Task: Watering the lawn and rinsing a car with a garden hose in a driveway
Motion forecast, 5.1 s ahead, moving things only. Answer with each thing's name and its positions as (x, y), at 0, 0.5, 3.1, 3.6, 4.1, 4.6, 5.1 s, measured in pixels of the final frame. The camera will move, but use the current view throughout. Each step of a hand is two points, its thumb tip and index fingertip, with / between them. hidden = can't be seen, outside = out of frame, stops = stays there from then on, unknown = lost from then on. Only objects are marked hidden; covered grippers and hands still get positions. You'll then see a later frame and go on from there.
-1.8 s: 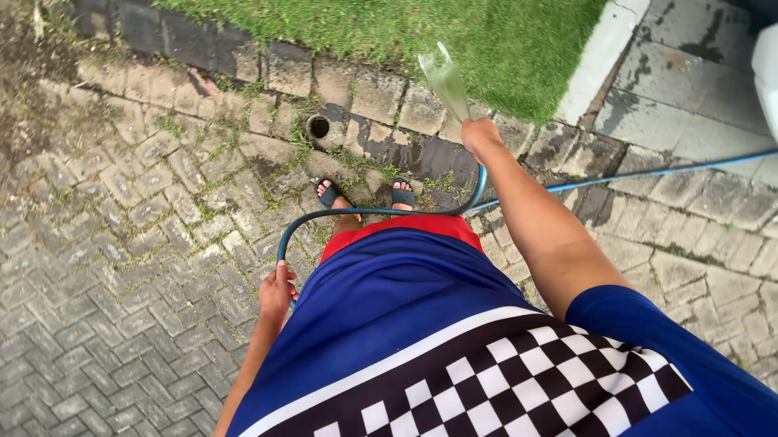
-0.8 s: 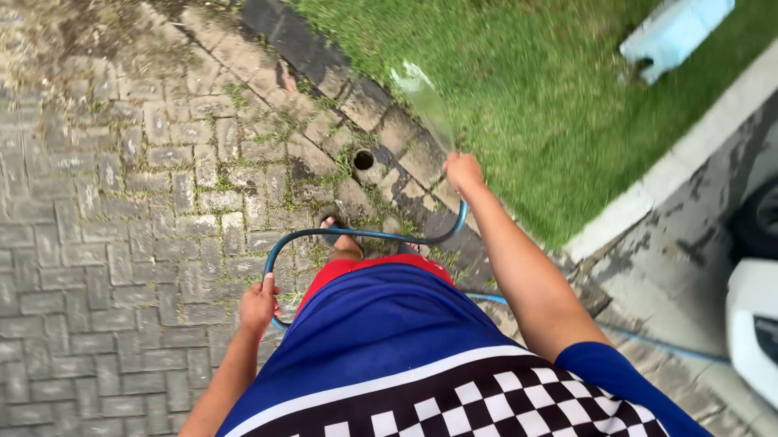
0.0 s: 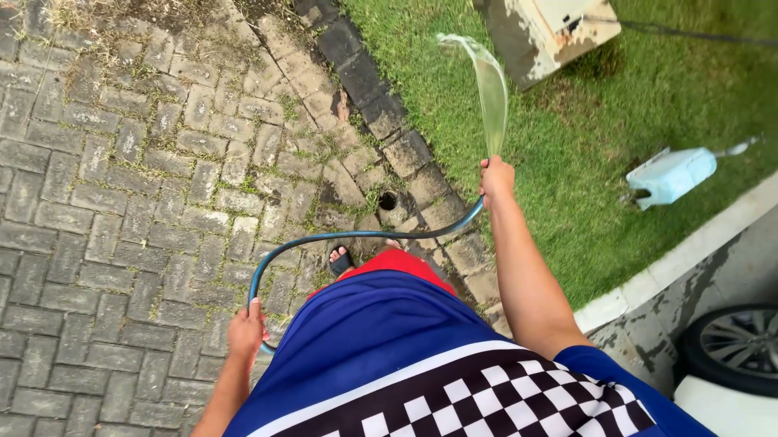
blue garden hose: (365, 234) (370, 209) (386, 180) (382, 190) stops
right hand: (494, 160)/(481, 166) (494, 112)/(482, 117) (487, 96)/(475, 100) (492, 106)/(482, 110) (498, 106)/(488, 109) stops

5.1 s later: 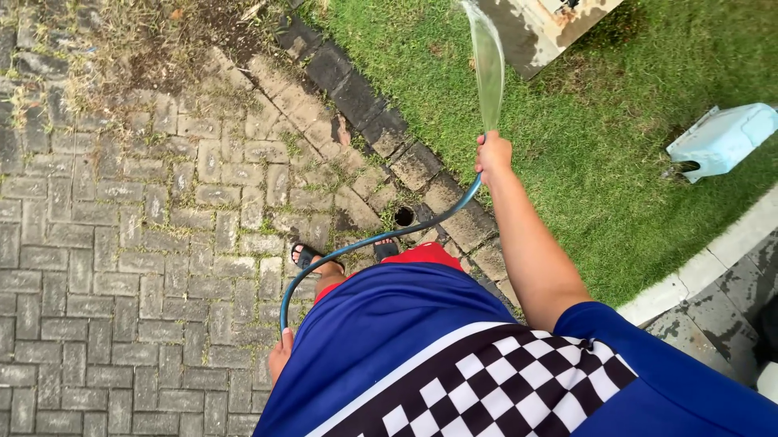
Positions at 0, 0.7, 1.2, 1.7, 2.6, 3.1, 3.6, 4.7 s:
blue garden hose: (377, 238) (380, 238) (384, 237) (385, 240) (384, 241) (380, 233) (374, 225) (367, 219)
left hand: (285, 328)/(296, 348) (284, 325)/(296, 346) (284, 323)/(295, 340) (283, 322)/(293, 342) (286, 324)/(294, 348) (289, 330)/(301, 348) (286, 329)/(296, 348) (304, 332)/(319, 351)
right hand: (490, 136)/(478, 141) (499, 141)/(487, 146) (506, 143)/(492, 149) (509, 153)/(497, 158) (508, 149)/(494, 156) (493, 118)/(481, 127) (479, 99)/(467, 107) (467, 53)/(457, 63)

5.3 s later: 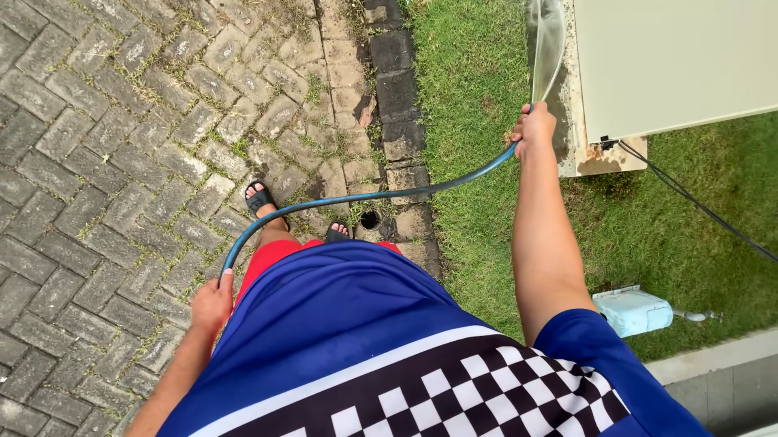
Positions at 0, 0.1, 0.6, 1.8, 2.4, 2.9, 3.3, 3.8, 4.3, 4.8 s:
blue garden hose: (362, 197) (364, 196) (359, 196) (355, 199) (352, 202) (351, 208) (355, 213) (357, 220) (363, 227) (363, 234)
left hand: (230, 271)/(237, 296) (231, 271)/(236, 296) (232, 269)/(236, 294) (229, 273)/(234, 298) (227, 272)/(231, 297) (227, 270)/(229, 295) (222, 267)/(221, 296) (219, 264)/(215, 293) (218, 258)/(212, 284) (220, 252)/(209, 282)
right hand: (537, 106)/(522, 108) (538, 105)/(523, 107) (531, 108)/(519, 111) (516, 107)/(504, 110) (512, 118)/(499, 120) (508, 138)/(496, 139) (507, 154)/(497, 155) (510, 173)/(498, 174) (509, 190)/(496, 192) (503, 211)/(492, 212)

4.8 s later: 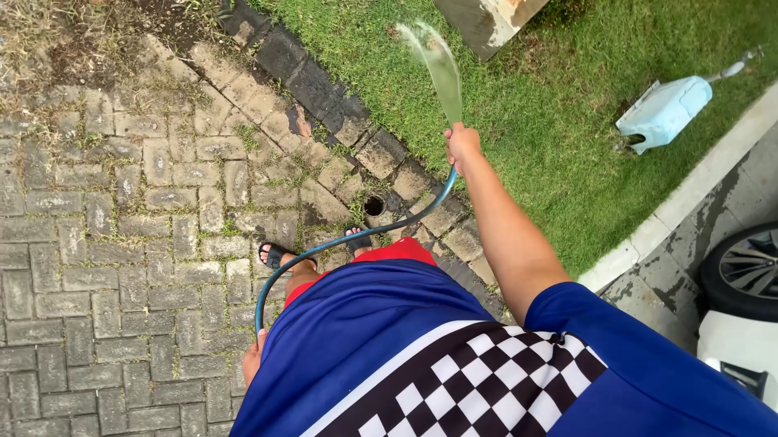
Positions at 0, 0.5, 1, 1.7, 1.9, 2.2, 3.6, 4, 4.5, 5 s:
blue garden hose: (355, 235) (363, 240) (371, 244) (355, 244) (348, 242) (345, 238) (323, 218) (321, 219) (317, 224) (318, 226)
left hand: (260, 329)/(271, 356) (258, 323)/(266, 351) (258, 320)/(267, 345) (264, 329)/(279, 353) (266, 332)/(283, 353) (271, 336)/(287, 357) (278, 339)/(296, 356) stops
right hand: (457, 127)/(447, 136) (479, 146)/(465, 154) (495, 162)/(485, 168) (467, 140)/(457, 148) (458, 127)/(447, 134) (442, 103)/(432, 115) (385, 35)/(376, 48) (383, 39)/(375, 52) (373, 48)/(366, 61) (371, 56)/(364, 69)

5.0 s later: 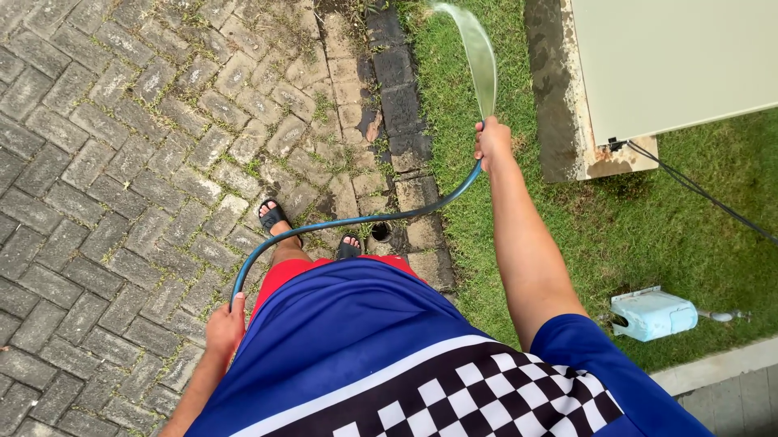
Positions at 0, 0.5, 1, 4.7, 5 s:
blue garden hose: (353, 220) (357, 223) (360, 227) (361, 239) (367, 242)
right hand: (488, 123)/(476, 127) (494, 139)/(481, 144) (496, 151)/(484, 155) (489, 181)/(475, 186) (491, 198)/(476, 202)

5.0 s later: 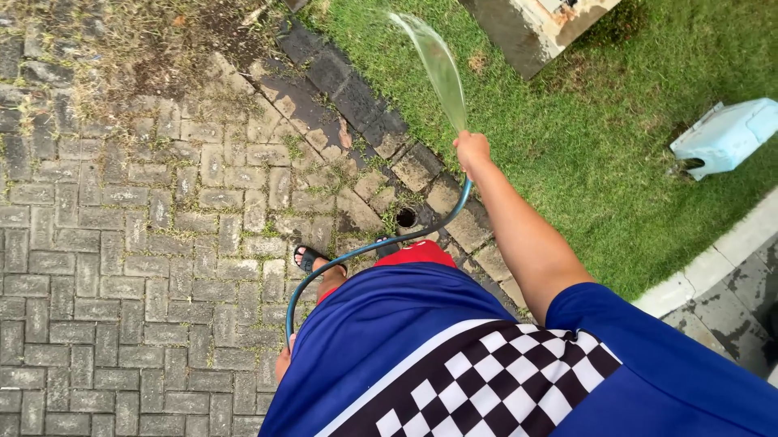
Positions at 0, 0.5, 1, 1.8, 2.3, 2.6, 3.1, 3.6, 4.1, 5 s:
blue garden hose: (374, 245) (380, 248) (367, 282) (349, 326) (354, 331) (357, 335) (374, 339) (404, 352) (414, 355) (435, 355)
left hand: (298, 358)/(313, 380) (285, 335)/(298, 357) (262, 369)/(278, 394) (256, 395)/(268, 417) (258, 381)/(265, 403) (258, 387)/(267, 411) (272, 394)/(282, 415) (300, 398)/(307, 420) (309, 390)/(315, 411) (320, 392)/(328, 416)
right hand: (463, 138)/(451, 150) (469, 151)/(461, 160) (459, 182)/(449, 190) (467, 239)/(457, 244) (469, 260)/(456, 268) (475, 266)/(464, 271) (493, 272)/(480, 278) (510, 288)/(498, 297) (524, 295)/(511, 303) (564, 299)/(550, 304)

